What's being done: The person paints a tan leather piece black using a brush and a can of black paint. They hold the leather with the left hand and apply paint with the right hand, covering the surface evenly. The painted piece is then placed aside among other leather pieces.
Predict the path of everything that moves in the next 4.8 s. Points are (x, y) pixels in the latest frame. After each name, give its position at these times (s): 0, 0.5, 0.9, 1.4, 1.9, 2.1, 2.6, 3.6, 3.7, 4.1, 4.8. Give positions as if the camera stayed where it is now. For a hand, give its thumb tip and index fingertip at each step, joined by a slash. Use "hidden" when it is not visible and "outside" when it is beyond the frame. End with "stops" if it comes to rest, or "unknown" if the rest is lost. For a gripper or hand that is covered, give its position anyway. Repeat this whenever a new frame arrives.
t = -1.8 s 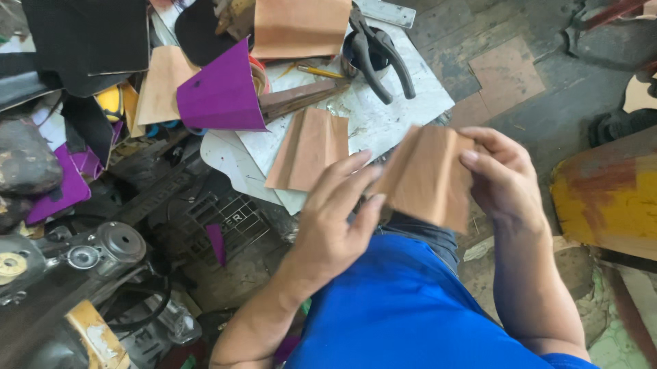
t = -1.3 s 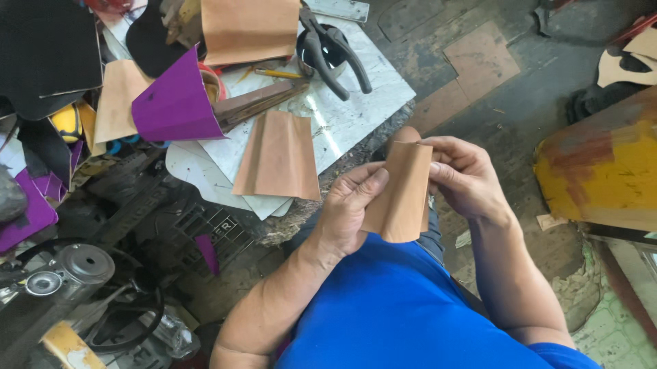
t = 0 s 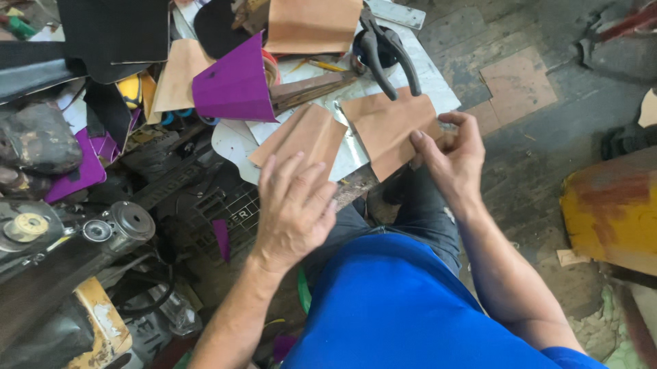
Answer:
black pliers gripping a small paint sponge: (381, 49) (375, 45) (379, 46) (405, 32) (424, 62) (416, 65) (424, 62) (417, 167) (441, 153) (435, 166) (436, 176)
left hand: (333, 193)/(334, 184) (375, 195)/(375, 193) (373, 196)/(375, 193) (385, 204)/(385, 191) (383, 200)/(363, 162) (380, 196)/(359, 157) (380, 196)/(368, 164) (387, 203)/(388, 180) stops
right hand: (421, 134)/(448, 116) (362, 89)/(392, 34) (379, 71)/(379, 29) (405, 56)/(410, 25) (433, 80)/(433, 55) (424, 86)/(418, 66) (434, 82)/(429, 66) (425, 192)/(429, 174) (439, 183)/(443, 168) (435, 199)/(442, 184) (444, 199)/(451, 186)

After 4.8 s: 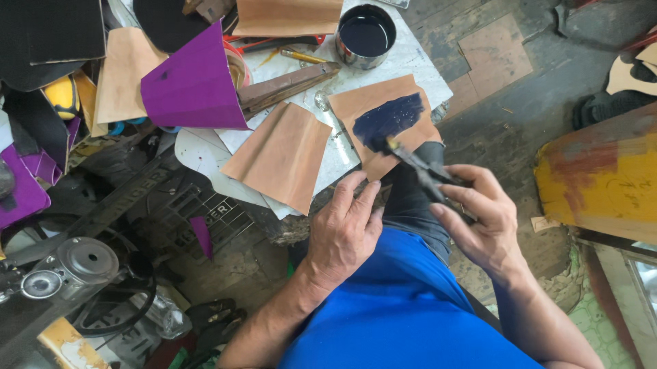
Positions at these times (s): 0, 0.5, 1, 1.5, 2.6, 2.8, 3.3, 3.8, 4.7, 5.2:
black pliers gripping a small paint sponge: (427, 174) (469, 125) (456, 149) (400, 150) (419, 175) (431, 168) (416, 184) (410, 170) (462, 128) (471, 112)
right hand: (437, 201)/(444, 186) (466, 161)/(477, 147) (455, 185)/(462, 168) (405, 181)/(411, 162) (430, 203)/(434, 185) (434, 200)/(440, 184) (424, 213)/(432, 195) (417, 204)/(422, 186) (463, 158)/(474, 144) (477, 144)/(492, 123)

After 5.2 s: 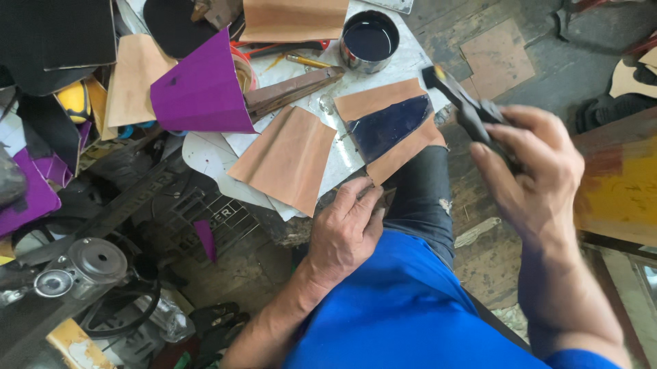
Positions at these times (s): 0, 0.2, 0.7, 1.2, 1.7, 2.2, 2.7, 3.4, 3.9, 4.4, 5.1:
black pliers gripping a small paint sponge: (473, 114) (429, 70) (430, 55) (440, 182) (449, 176) (448, 183) (435, 188) (458, 176) (484, 156) (466, 170) (431, 192)
left hand: (379, 205)/(379, 187) (377, 209)/(377, 192) (374, 206)/(375, 195) (375, 188)/(378, 187) (376, 187)/(379, 189) (376, 191)/(376, 191) (371, 198)/(372, 198) (373, 200)/(375, 199) stops
right hand: (479, 145)/(494, 125) (438, 102)/(449, 80) (440, 83)/(442, 65) (453, 209)/(452, 192) (464, 210)/(463, 191) (463, 205)/(464, 185) (443, 216)/(443, 198) (464, 211)/(470, 191) (487, 186)/(495, 171) (475, 195)/(484, 176) (445, 216)/(447, 198)

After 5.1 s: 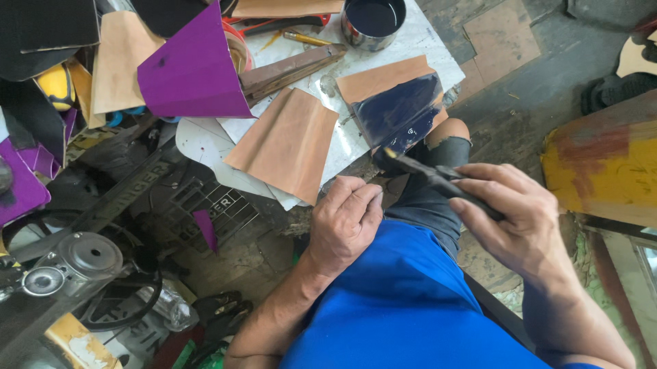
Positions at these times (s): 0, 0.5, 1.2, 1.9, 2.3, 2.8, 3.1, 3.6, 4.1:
black pliers gripping a small paint sponge: (437, 177) (444, 171) (435, 178) (435, 171) (488, 136) (499, 134) (501, 131) (503, 138) (504, 145)
right hand: (452, 203)/(455, 184) (454, 193)/(456, 178) (453, 201)/(453, 183) (448, 196)/(451, 179) (494, 161)/(500, 147) (512, 149)/(515, 141) (515, 146)/(516, 140) (502, 171)/(509, 155) (504, 176)/(516, 157)

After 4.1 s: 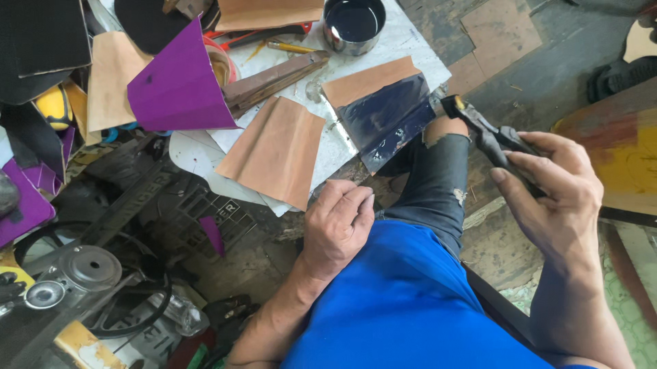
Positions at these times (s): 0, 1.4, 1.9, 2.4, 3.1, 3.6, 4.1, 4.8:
black pliers gripping a small paint sponge: (493, 141) (476, 144) (421, 176) (443, 157) (440, 170) (477, 137) (461, 156) (421, 174)
right hand: (495, 173)/(506, 154) (478, 185)/(487, 162) (436, 207)/(438, 185) (453, 192)/(460, 167) (455, 207)/(461, 178) (481, 176)/(489, 157) (476, 186)/(485, 161) (436, 208)/(438, 187)

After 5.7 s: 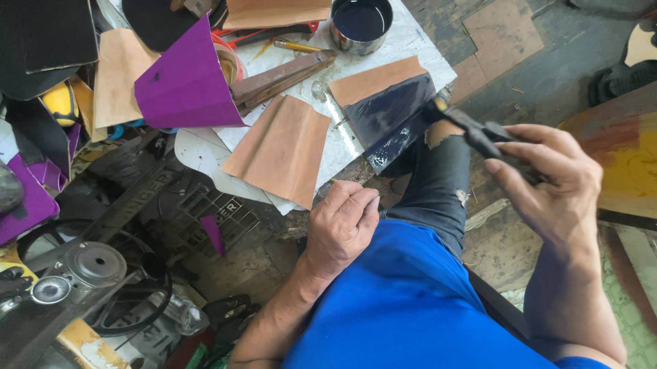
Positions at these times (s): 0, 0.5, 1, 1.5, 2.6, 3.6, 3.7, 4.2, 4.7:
black pliers gripping a small paint sponge: (480, 136) (430, 181) (431, 175) (430, 168) (471, 161) (444, 155) (428, 163) (429, 163) (422, 170)
right hand: (486, 171)/(493, 154) (445, 213)/(448, 191) (444, 209)/(447, 185) (440, 204)/(445, 180) (488, 188)/(497, 165) (453, 194)/(460, 171) (435, 197)/(440, 175) (435, 192)/(444, 172) (427, 199)/(434, 179)

